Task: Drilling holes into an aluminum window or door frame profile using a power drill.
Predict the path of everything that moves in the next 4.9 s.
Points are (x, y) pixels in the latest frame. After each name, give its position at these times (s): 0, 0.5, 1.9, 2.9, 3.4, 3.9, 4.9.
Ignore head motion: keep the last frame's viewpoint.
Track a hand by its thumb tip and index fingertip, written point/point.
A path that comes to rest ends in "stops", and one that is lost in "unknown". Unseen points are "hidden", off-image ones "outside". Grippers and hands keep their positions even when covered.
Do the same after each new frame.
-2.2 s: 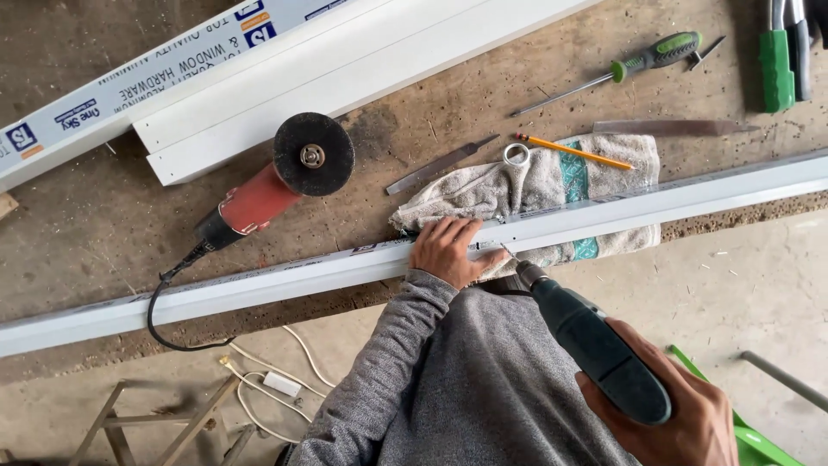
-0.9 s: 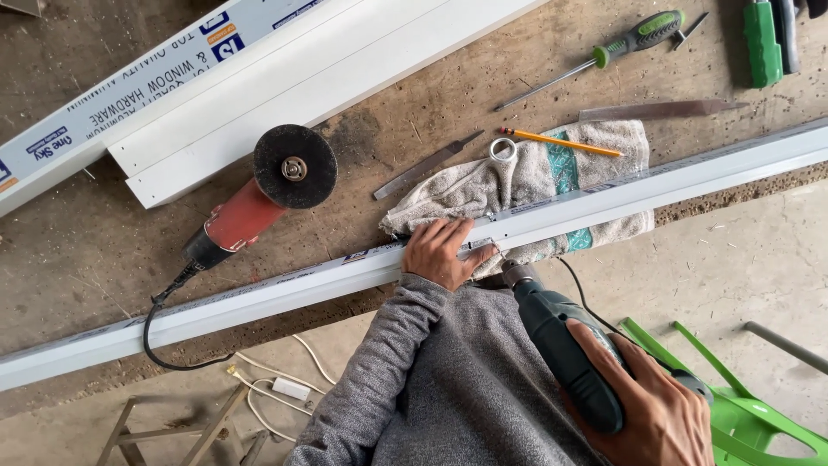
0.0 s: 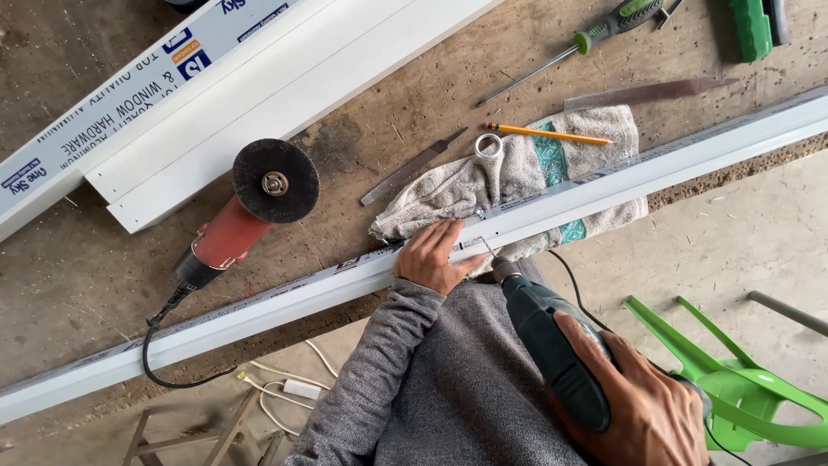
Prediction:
dark teal corded power drill: (554, 344) (537, 352) (534, 359) (545, 352) (544, 322) (523, 258) (700, 318)
right hand: (546, 393)/(564, 313) (525, 396)/(554, 320) (536, 411)/(551, 341) (572, 391)/(553, 331) (552, 371)/(545, 294) (536, 285)/(519, 231) (695, 365)/(714, 273)

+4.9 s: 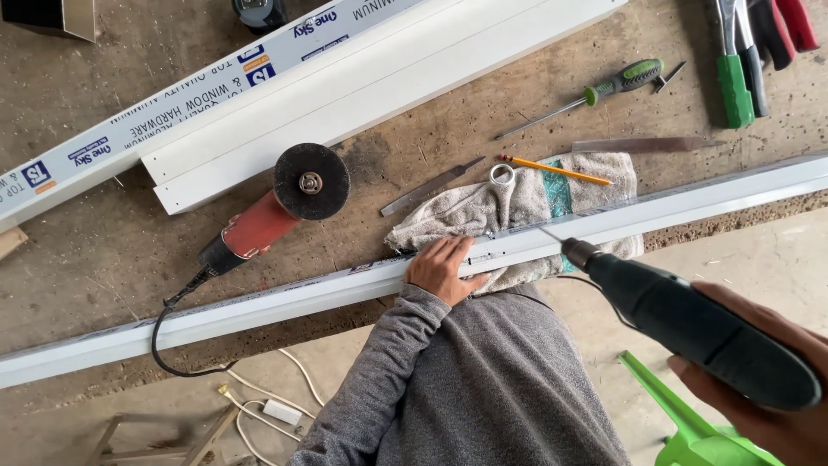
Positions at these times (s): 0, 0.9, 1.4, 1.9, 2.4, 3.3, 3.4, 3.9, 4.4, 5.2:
dark teal corded power drill: (686, 324) (592, 345) (571, 335) (567, 334) (564, 332) (548, 318) (548, 320) (547, 316) (541, 305) (544, 307)
right hand: (681, 367)/(698, 284) (598, 385)/(602, 310) (577, 377)/(581, 303) (575, 379)/(576, 301) (570, 377)/(574, 299) (555, 366)/(550, 281) (556, 371)/(551, 280) (551, 368)/(547, 278) (539, 351)/(541, 265) (550, 354)/(545, 266)

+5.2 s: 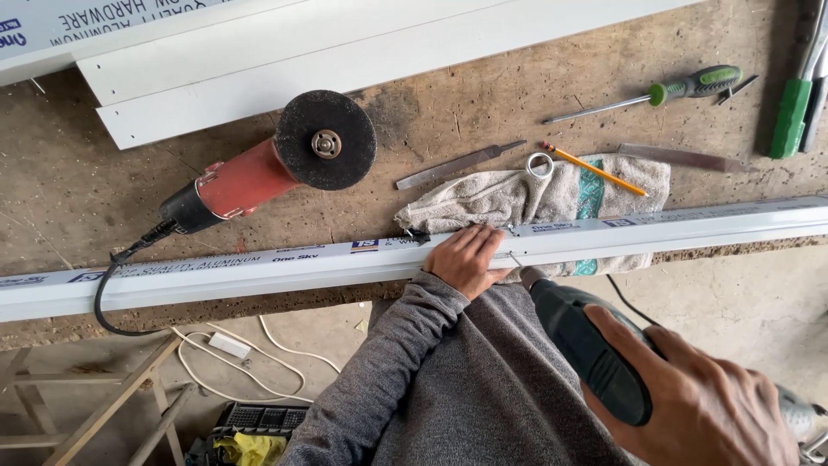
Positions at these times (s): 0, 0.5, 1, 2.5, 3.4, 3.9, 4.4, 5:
dark teal corded power drill: (587, 344) (581, 351) (581, 352) (699, 362) (625, 341) (625, 342) (614, 345) (599, 339)
right hand: (587, 394)/(595, 299) (576, 411)/(582, 312) (577, 419)/(578, 314) (694, 399)/(712, 330) (628, 383)/(632, 301) (625, 385)/(628, 301) (619, 391)/(619, 304) (605, 391)/(599, 292)

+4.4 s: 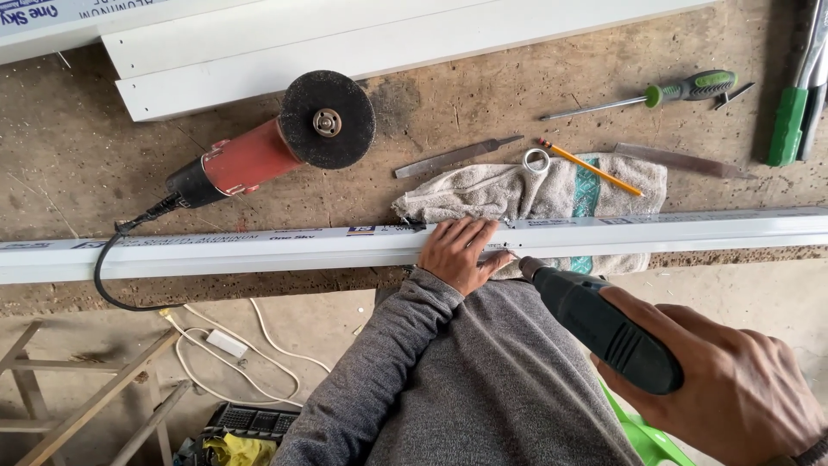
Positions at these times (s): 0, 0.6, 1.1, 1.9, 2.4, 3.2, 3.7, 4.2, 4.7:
dark teal corded power drill: (602, 325) (587, 318) (580, 317) (568, 272) (559, 258) (545, 255) (535, 255) (545, 253) (557, 261)
right hand: (606, 371)/(608, 283) (592, 371)/(589, 273) (585, 375)/(578, 272) (558, 308)/(563, 232) (564, 293)/(557, 224) (552, 275)/(541, 231) (553, 272)/(539, 239) (553, 273)/(533, 238) (567, 283)/(544, 240)

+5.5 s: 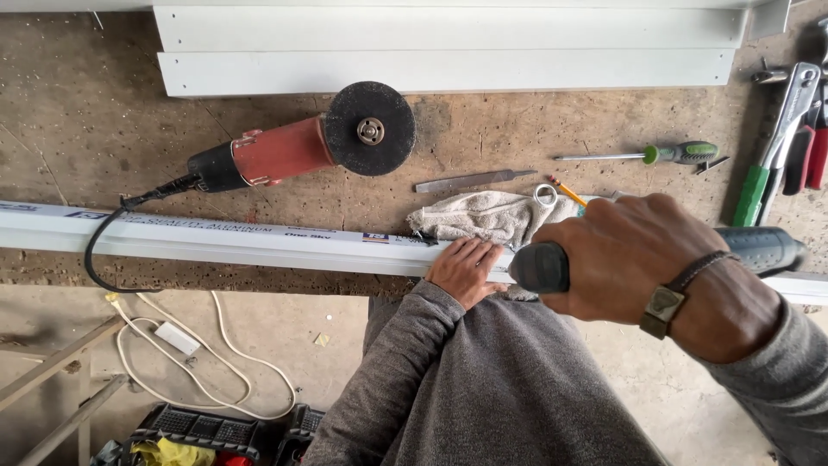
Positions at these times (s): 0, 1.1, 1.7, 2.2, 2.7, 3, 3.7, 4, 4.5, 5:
dark teal corded power drill: (546, 267) (567, 273) (590, 313) (579, 364) (562, 376) (553, 380) (575, 369) (583, 357) (572, 377) (549, 382)
left hand: (505, 290)/(498, 243) (508, 291)/(499, 242) (505, 291)/(497, 241) (492, 283)/(497, 241) stops
right hand: (545, 288)/(564, 277) (583, 295)/(575, 280) (595, 347)/(589, 279) (567, 400)/(594, 335) (545, 407)/(587, 364) (531, 405)/(575, 371) (560, 400)/(591, 350) (571, 388)/(596, 334) (554, 409)/(588, 359) (527, 411)/(573, 373)

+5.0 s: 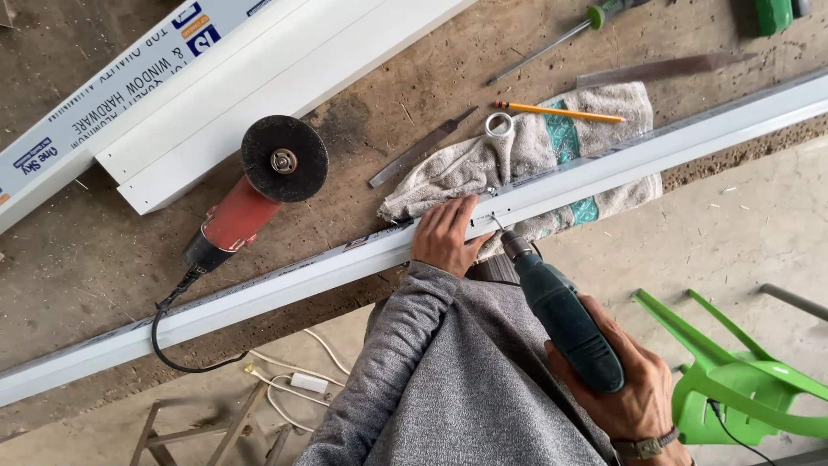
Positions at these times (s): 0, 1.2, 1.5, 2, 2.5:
dark teal corded power drill: (565, 317) (656, 323) (792, 293) (584, 324) outside
left hand: (491, 231)/(473, 194) (492, 238)/(469, 190) (475, 240)/(434, 192) (574, 364)/(545, 253) outside/(295, 445)
right hand: (554, 355)/(588, 298) (640, 362)/(668, 290) (763, 330)/(789, 256) (607, 384)/(599, 282) (499, 416)/(426, 317)

